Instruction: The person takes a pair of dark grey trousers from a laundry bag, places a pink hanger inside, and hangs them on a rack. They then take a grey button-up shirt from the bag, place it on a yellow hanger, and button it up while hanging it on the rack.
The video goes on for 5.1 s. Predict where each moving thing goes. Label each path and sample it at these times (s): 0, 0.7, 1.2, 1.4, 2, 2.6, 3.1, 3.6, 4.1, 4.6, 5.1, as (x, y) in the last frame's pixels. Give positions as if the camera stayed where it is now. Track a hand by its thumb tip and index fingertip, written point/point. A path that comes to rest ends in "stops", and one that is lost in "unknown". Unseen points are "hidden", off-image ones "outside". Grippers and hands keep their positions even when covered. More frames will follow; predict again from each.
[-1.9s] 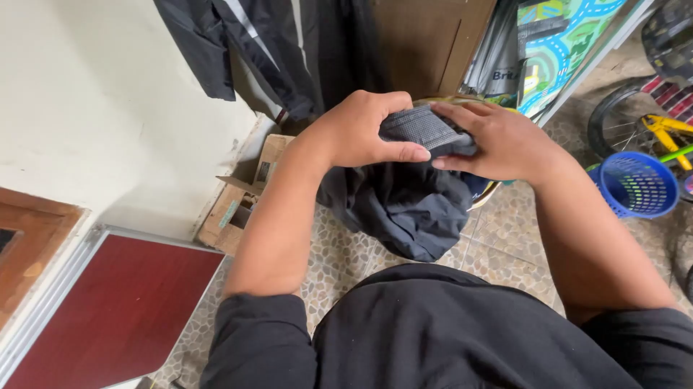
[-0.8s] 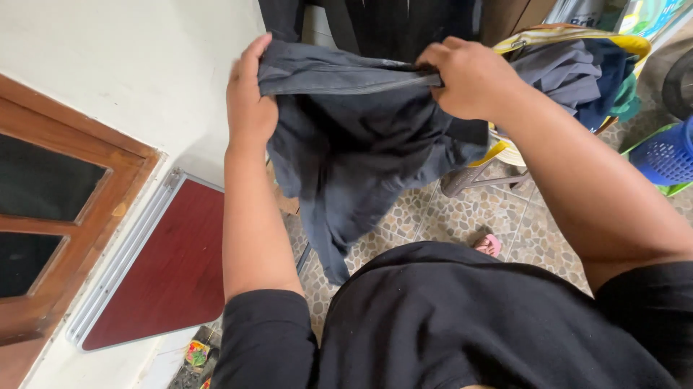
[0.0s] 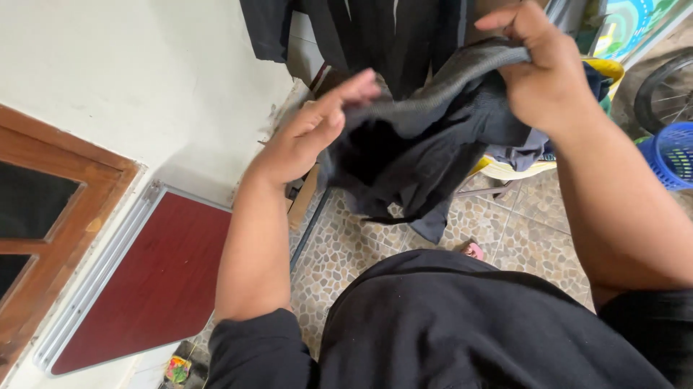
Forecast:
dark grey collared shirt: (422, 146) (479, 126) (431, 136) (429, 150) (498, 174) (618, 160) outside outside outside outside outside
left hand: (341, 118)/(370, 77) (399, 105)/(413, 75) (375, 64)/(385, 64) (372, 76)/(400, 63) (478, 74)/(502, 68) (586, 30)/(575, 22) outside outside outside outside outside
right hand: (508, 65)/(486, 27) (605, 41)/(603, 12) unknown

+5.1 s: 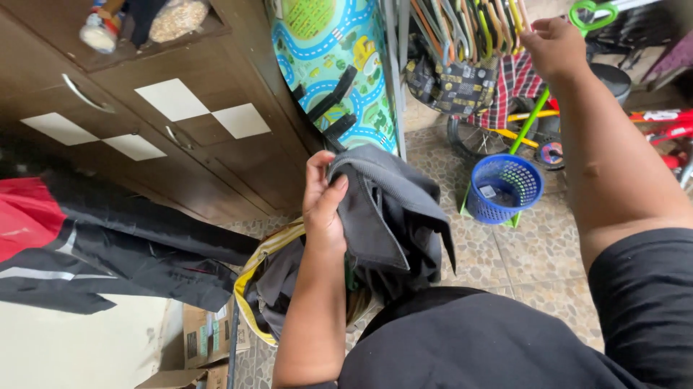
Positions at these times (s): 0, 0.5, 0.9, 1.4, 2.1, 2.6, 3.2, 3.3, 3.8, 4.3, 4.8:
dark grey collared shirt: (392, 221) (411, 192) (447, 172) (463, 179) (419, 193) (446, 194) (495, 129) (502, 129) (486, 170) (481, 182) (461, 184)
pink plastic hanger: (523, 16) outside outside (561, 93) (540, 164) (499, 162) (618, 134) (631, 132) (573, 157) (565, 139) (549, 110)
left hand: (344, 180)/(332, 161) (366, 163)/(349, 138) (419, 138)/(400, 110) (432, 138)/(461, 104) (388, 120)/(410, 84) (476, 120)/(521, 89) (424, 120)/(404, 91) (429, 116)/(413, 93) (438, 89)/(430, 90) (496, 145)/(483, 121) (479, 125)/(482, 96)
right hand: (524, 32)/(533, 27) (519, 25)/(520, 14) outside (574, 83)/(576, 78) (554, 169)/(536, 169) (477, 154)/(483, 163) (582, 133)/(605, 153) (593, 134)/(611, 152) (552, 154)/(576, 170) (604, 134)/(554, 146) (527, 155)/(522, 145)

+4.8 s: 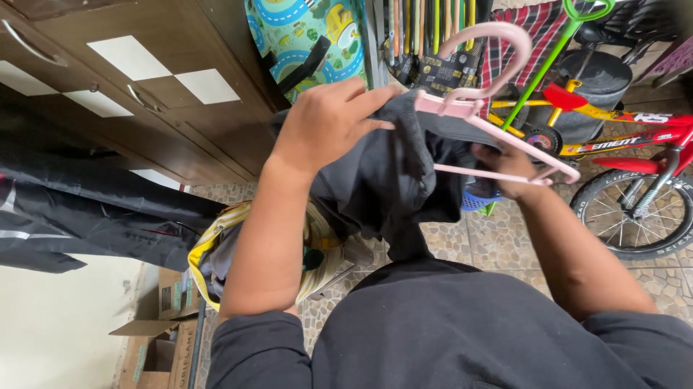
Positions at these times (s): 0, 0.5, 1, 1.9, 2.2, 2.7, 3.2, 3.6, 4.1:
dark grey collared shirt: (390, 178) (389, 178) (352, 168) (369, 191) (381, 181) (378, 165) (393, 177) (405, 188) (422, 181)
pink plastic hanger: (460, 117) (430, 116) (422, 99) (416, 124) (415, 117) (404, 125) (427, 122) (433, 119) (470, 121)
left hand: (392, 123)/(392, 93) (348, 108)/(368, 87) (337, 84)/(364, 71) (332, 137)/(347, 106) (331, 125)/(348, 97) (324, 119)/(351, 99) (339, 123)/(366, 109) (359, 130)/(378, 104) (396, 127)/(411, 106)
right hand: (471, 152)/(469, 140) (529, 144)/(524, 109) (495, 146)/(505, 113) (478, 135)/(481, 119) (499, 143)/(508, 90) (495, 149)/(483, 132) (526, 119)/(529, 112) (541, 206)/(509, 166) (499, 140)/(509, 113)

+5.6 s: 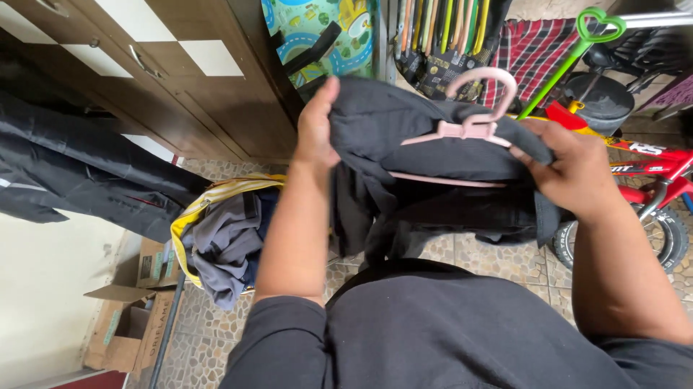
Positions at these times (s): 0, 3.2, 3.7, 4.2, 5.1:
dark grey collared shirt: (428, 173) (461, 156) (480, 183) (393, 261) outside
pink plastic hanger: (468, 132) hidden (561, 91) (444, 164) outside
left hand: (339, 86)/(359, 81) (283, 152)/(283, 154) (361, 222)/(351, 195) (225, 313)/(227, 296) outside

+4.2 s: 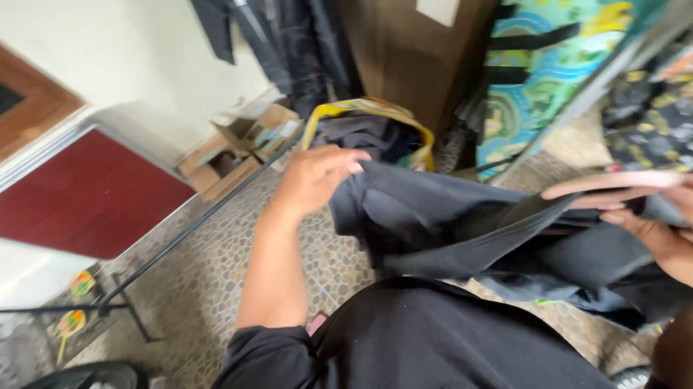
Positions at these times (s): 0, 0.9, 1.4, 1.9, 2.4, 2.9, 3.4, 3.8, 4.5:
dark grey collared shirt: (498, 238) (198, 255) (98, 261) (89, 258) (169, 167) (222, 35) outside outside outside
pink plastic hanger: (601, 200) (193, 196) (55, 200) (73, 204) (122, 67) outside outside outside outside
left hand: (357, 166)/(367, 156) (127, 238)/(135, 235) (2, 256)/outside (4, 265)/outside (142, 220)/(145, 217) (185, 174)/(185, 179) (175, 163)/(169, 161) (167, 118)/(171, 116) (160, 84)/(159, 70)
right hand: (610, 205)/(611, 186) (264, 229)/(252, 180) (216, 183)/(202, 140) (146, 189)/(147, 182) (173, 68)/(174, 60) outside outside outside outside

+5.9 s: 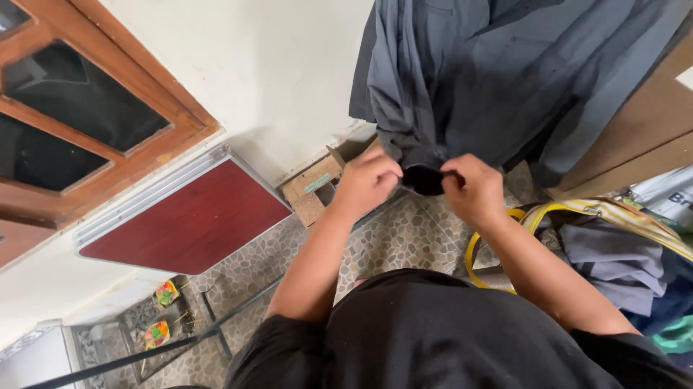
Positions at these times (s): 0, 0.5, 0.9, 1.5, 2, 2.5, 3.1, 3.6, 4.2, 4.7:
dark grey collared shirt: (493, 76) (483, 77) (484, 76) (488, 95) (499, 94) (492, 96) (486, 100) (484, 108) (475, 106) (467, 109)
left hand: (395, 168)/(406, 168) (370, 178)/(379, 174) (364, 193)/(372, 194) (419, 220)/(415, 174) (446, 210)/(431, 153) (421, 161)/(433, 152) (420, 138)/(455, 153) (423, 150)/(434, 144) (412, 144)/(421, 138) (425, 168)/(423, 149)
right hand: (445, 174)/(439, 169) (435, 168)/(438, 152) (536, 140)/(557, 120) (529, 118)/(520, 113) (511, 110)/(496, 75) (479, 163)/(483, 128) (432, 200)/(443, 169) (464, 186)/(459, 184) (468, 201)/(478, 194) (473, 193)/(476, 198)

